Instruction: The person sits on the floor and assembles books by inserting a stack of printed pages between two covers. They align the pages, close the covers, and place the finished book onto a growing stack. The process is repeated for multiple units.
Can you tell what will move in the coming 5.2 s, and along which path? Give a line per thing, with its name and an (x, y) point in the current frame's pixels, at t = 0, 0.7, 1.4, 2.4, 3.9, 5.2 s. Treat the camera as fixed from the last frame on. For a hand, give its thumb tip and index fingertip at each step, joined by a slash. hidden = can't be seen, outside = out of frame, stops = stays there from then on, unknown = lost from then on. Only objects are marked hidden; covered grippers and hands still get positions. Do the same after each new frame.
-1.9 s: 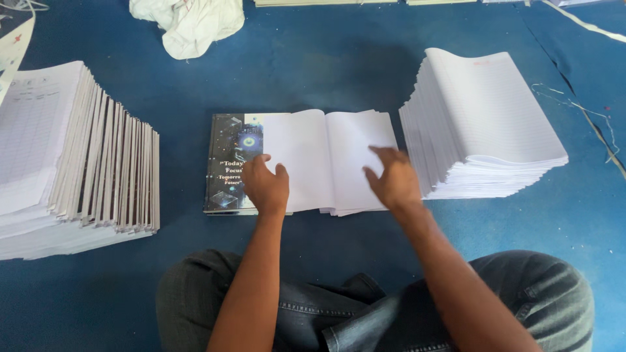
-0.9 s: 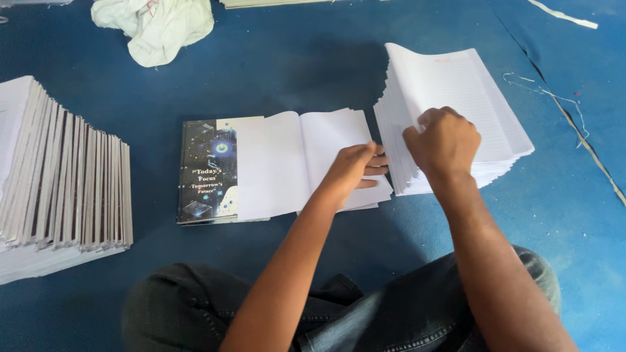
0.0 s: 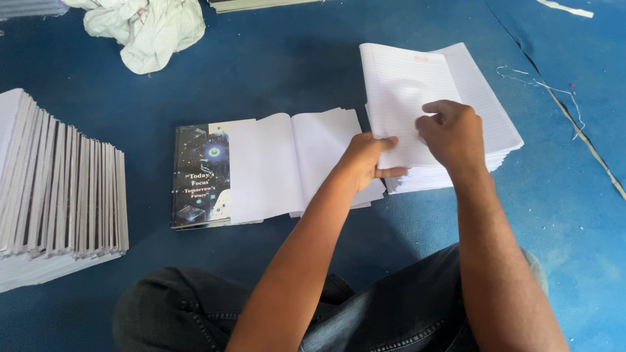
folded index sheet: (293, 164) (293, 164) (293, 164) (290, 167) (321, 148) (310, 141)
bundle of lined pages: (416, 106) (393, 114) (337, 121) (342, 138) (360, 122) hidden
left hand: (396, 137)/(400, 139) (356, 145)/(364, 138) (295, 156)/(304, 156) (257, 196)/(228, 186) (305, 184)/(299, 171) (273, 159)/(277, 145)
right hand: (422, 122)/(430, 108) (414, 128)/(448, 121) (362, 141)/(364, 131) (362, 154)/(367, 140) (357, 160)/(356, 150) (345, 157)/(345, 148)

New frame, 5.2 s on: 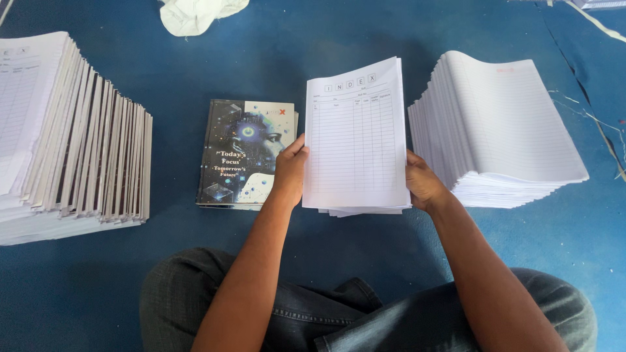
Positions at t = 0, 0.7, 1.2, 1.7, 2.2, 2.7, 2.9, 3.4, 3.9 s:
folded index sheet: (356, 137) (355, 136) (354, 138) (353, 141) (351, 142) (352, 144) (353, 150) (364, 148) (362, 152)
left hand: (308, 148)/(313, 134) (309, 143)/(318, 144) (321, 148)/(323, 150) (322, 143)/(324, 143) (327, 141)/(333, 141) (323, 150)/(326, 150) (326, 155)/(328, 157) (302, 173)/(266, 146) (291, 169)/(281, 157)
right hand: (385, 159)/(383, 149) (384, 162)/(381, 151) (384, 162)/(380, 152) (386, 152)/(376, 155) (408, 138)/(373, 161) (369, 166)/(374, 155) (372, 169)/(376, 156) (383, 165)/(385, 153) (381, 170)/(383, 157)

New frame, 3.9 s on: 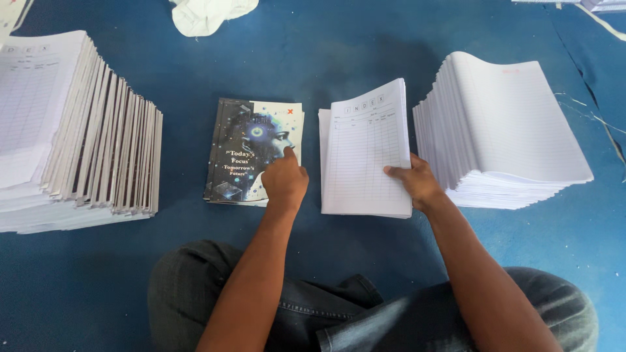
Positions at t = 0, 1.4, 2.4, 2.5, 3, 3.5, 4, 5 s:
folded index sheet: (368, 152) (330, 145) (387, 87) (392, 86) hidden hidden hidden hidden
printed notebook cover: (255, 151) (266, 144) (314, 95) (320, 99) (338, 128) stops
left hand: (297, 168)/(288, 155) (294, 164)/(290, 153) (269, 114)/(248, 94) (276, 122)/(258, 101) (294, 132)/(279, 102) (297, 133)/(284, 102) (300, 135)/(286, 105) (302, 136)/(307, 132)
right hand: (387, 169)/(388, 157) (324, 168)/(326, 158) (365, 134)/(364, 119) (369, 138)/(367, 123) (372, 148)/(370, 137) (370, 151)/(367, 143) (370, 154)/(365, 150) (385, 144)/(372, 138)

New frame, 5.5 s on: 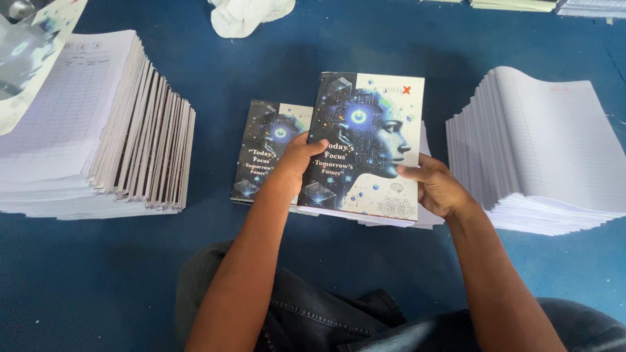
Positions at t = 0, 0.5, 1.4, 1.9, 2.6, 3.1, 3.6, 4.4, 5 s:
printed notebook cover: (364, 145) (353, 115) (213, 33) (106, 49) (99, 79) (96, 81) (105, 83) (44, 60) (63, 24)
notebook with printed cover: (59, 103) (59, 103) (34, 85) (77, 150) hidden hidden hidden hidden hidden
left hand: (326, 141)/(331, 138) (280, 117)/(283, 112) (38, 135)/outside (76, 151)/outside (85, 161)/outside (79, 168)/outside (38, 190)/(19, 140) (75, 134)/(73, 86) (324, 147)/(333, 135)
right hand: (398, 167)/(391, 157) (386, 144)/(380, 127) (254, 60)/(249, 47) (115, 57)/(116, 52) (101, 97)/(112, 96) (108, 103)/(135, 100) (123, 103)/(138, 57) (252, 93)/(266, 86) (398, 172)/(411, 147)

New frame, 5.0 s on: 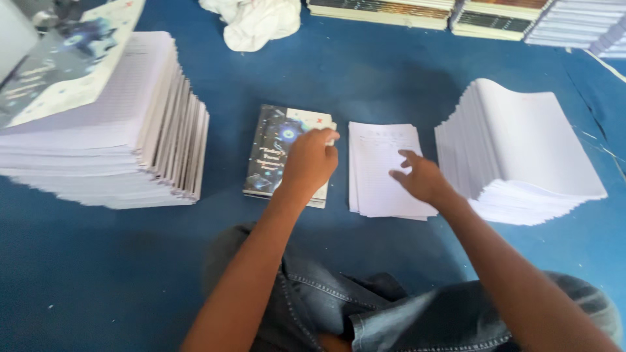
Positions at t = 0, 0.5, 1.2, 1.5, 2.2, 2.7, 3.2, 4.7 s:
folded index sheet: (386, 168) (392, 169) (393, 167) (379, 159) (373, 164) (363, 165) (363, 167) (374, 166)
left hand: (329, 146)/(336, 135) (365, 203)/(375, 187) (361, 213)/(370, 197) (363, 169)/(362, 174) (322, 169)/(323, 174) (293, 168)/(290, 162) (297, 182)/(291, 178) (424, 177)/(425, 177)
right hand: (392, 173)/(403, 152) (392, 214)/(425, 188) (388, 213)/(419, 180) (373, 212)/(387, 172) (372, 207)/(379, 194) (375, 205)/(388, 194) (375, 204)/(390, 193) (494, 161)/(505, 152)

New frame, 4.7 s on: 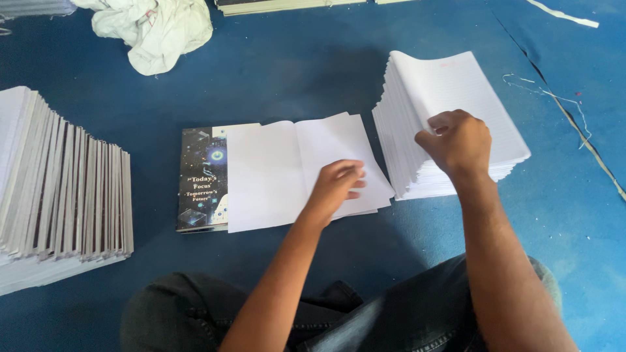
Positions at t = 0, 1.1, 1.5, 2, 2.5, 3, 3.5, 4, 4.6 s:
folded index sheet: (300, 173) (300, 173) (300, 173) (300, 173) (300, 173) (286, 173) (298, 173) (296, 171) (325, 158)
bundle of lined pages: (460, 103) (424, 117) (417, 117) (388, 110) (349, 115) (340, 133) (348, 142) (344, 145) (359, 130)
left hand: (359, 169)/(363, 166) (401, 135)/(403, 149) (392, 132)/(392, 135) (358, 138)/(361, 132) (314, 149)/(318, 142) (269, 174)/(256, 175) (255, 203)/(217, 191) (248, 181)/(248, 182) (304, 193)/(302, 182)
right hand: (424, 136)/(433, 123) (452, 132)/(481, 125) (438, 136)/(465, 134) (429, 125)/(440, 127) (375, 138)/(377, 134) (360, 154)/(363, 142) (367, 159)/(370, 148) (364, 162)/(367, 150) (357, 166)/(358, 156)

